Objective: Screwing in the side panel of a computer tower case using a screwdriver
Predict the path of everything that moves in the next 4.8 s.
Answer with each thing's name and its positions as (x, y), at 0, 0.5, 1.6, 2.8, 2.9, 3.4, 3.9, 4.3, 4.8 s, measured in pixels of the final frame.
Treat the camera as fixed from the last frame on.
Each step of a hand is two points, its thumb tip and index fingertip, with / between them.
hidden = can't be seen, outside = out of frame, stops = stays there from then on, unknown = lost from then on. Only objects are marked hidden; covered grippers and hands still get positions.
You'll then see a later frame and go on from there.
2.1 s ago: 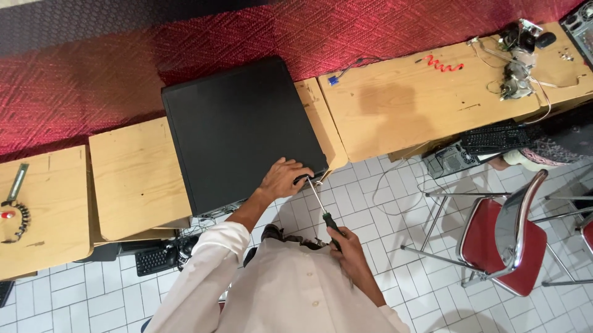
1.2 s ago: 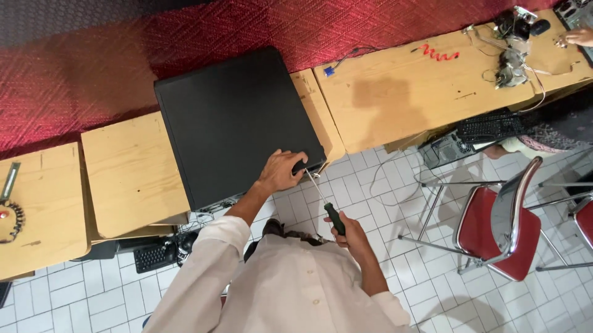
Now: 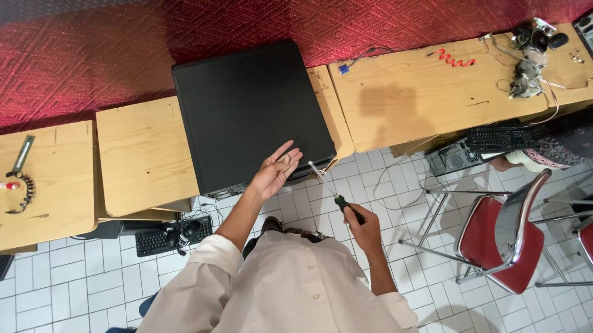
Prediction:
screwdriver with dark green handle: (337, 196) (329, 192) (322, 189) (312, 208) (308, 208) (274, 214) (259, 216) (255, 216) (247, 226)
left hand: (292, 156)/(291, 141) (291, 154)/(295, 144) (293, 153)/(294, 143) (306, 185)/(309, 170) (299, 196)/(291, 169) (202, 172)/(191, 168) (214, 178)/(195, 162) stops
right hand: (346, 207)/(341, 209) (338, 203)/(336, 199) (326, 202)/(331, 196) (316, 213)/(308, 209) (312, 213)/(304, 210) (279, 222)/(277, 218) (266, 225)/(264, 218) (261, 226)/(264, 219) (249, 232)/(249, 229)

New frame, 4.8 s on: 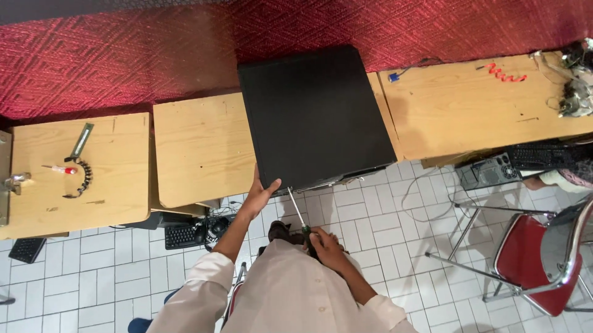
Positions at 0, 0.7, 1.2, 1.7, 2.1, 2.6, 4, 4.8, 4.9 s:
left hand: (285, 176)/(259, 158) (277, 176)/(261, 155) (279, 177)/(263, 155) (280, 176)/(265, 156) (279, 174)/(264, 155) (278, 177)/(259, 161) (284, 191)/(283, 178) (283, 187)/(283, 178) (283, 187)/(283, 179)
right hand: (309, 232)/(305, 229) (308, 238)/(313, 239) (319, 236)/(318, 244) (326, 238)/(323, 240) (318, 242)/(320, 246) (333, 232)/(317, 252) (316, 233)/(313, 245) (324, 226)/(307, 241) (324, 226)/(305, 240)

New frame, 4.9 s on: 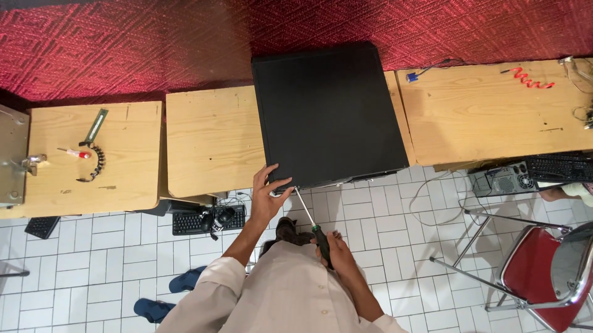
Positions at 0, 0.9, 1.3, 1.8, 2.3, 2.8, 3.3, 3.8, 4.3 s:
screwdriver with dark green handle: (314, 226) (385, 225) (403, 223) (401, 213) stops
left hand: (291, 188)/(292, 180) (302, 191)/(296, 180) (377, 182)/(385, 168) (383, 172)/(387, 169) (384, 173)/(387, 170) (384, 172)/(387, 169) (383, 173)/(386, 170) (383, 173)/(386, 170) (390, 169)/(386, 167)
right hand: (331, 231)/(310, 243) (395, 234)/(375, 237) (405, 230)/(403, 225) (404, 224)/(405, 218) (403, 223)/(404, 217) (403, 222)/(403, 216) (404, 223)/(404, 216) stops

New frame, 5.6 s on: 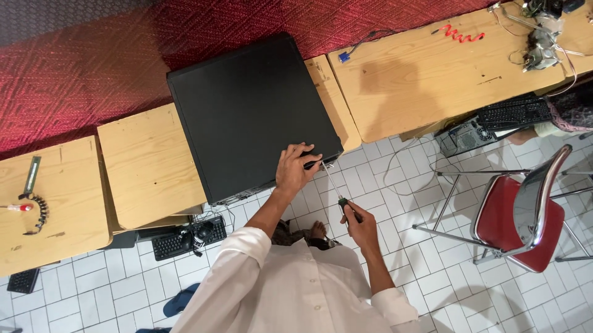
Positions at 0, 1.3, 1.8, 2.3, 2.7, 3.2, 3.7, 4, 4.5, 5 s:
left hand: (320, 161)/(320, 159) (320, 166)/(322, 166) (322, 165)/(330, 162) (333, 192)/(349, 171) (279, 257)/(277, 207) (338, 232)/(327, 217) (325, 176)/(329, 172) (326, 171)/(331, 172) (323, 173)/(329, 175) (322, 177)/(331, 178)
right hand: (348, 207)/(345, 201) (331, 220)/(334, 225) (342, 205)/(338, 212) unknown

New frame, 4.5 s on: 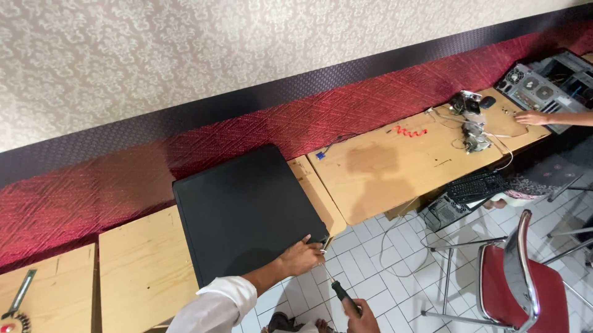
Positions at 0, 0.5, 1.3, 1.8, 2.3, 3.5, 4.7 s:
screwdriver with dark green handle: (335, 283) (332, 284) (326, 284) (327, 288) (330, 283) (366, 223) (363, 188)
left hand: (312, 260)/(317, 261) (311, 264)/(320, 264) (312, 266)/(321, 266) (310, 256)/(319, 261) (309, 248)/(313, 232) (310, 247)/(311, 232) (306, 249)/(298, 225)
right hand: (349, 294)/(345, 308) (337, 298)/(339, 311) (326, 294)/(329, 306) (328, 296)/(329, 307) (340, 291)/(338, 302) (375, 228)/(362, 235) (351, 196)/(361, 192)

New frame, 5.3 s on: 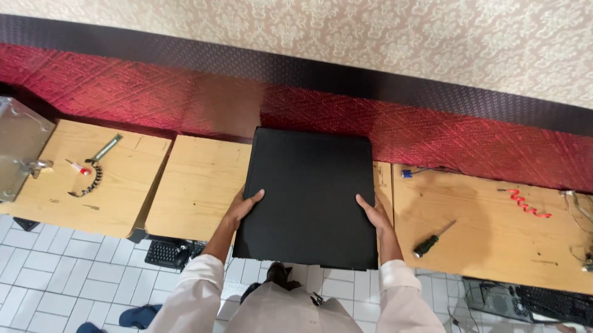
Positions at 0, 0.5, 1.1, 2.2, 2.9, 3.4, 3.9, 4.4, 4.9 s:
black computer tower case: (309, 197) (310, 201) (322, 198) (322, 188) (320, 191) (317, 200) (319, 216) (324, 192) (323, 174)
left hand: (270, 190)/(252, 182) (265, 193)/(250, 185) (267, 196)/(254, 181) (258, 193)/(254, 177) (250, 203)/(241, 184) (244, 243)/(232, 224) (229, 252)/(231, 253) (258, 233)/(249, 229) (259, 213)/(248, 198)
right hand: (355, 195)/(368, 189) (358, 202)/(370, 190) (379, 206)/(390, 193) (366, 214)/(390, 191) (362, 220)/(380, 205) (359, 253)/(384, 237) (360, 276)/(371, 278) (362, 249)/(380, 236) (365, 233)/(376, 225)

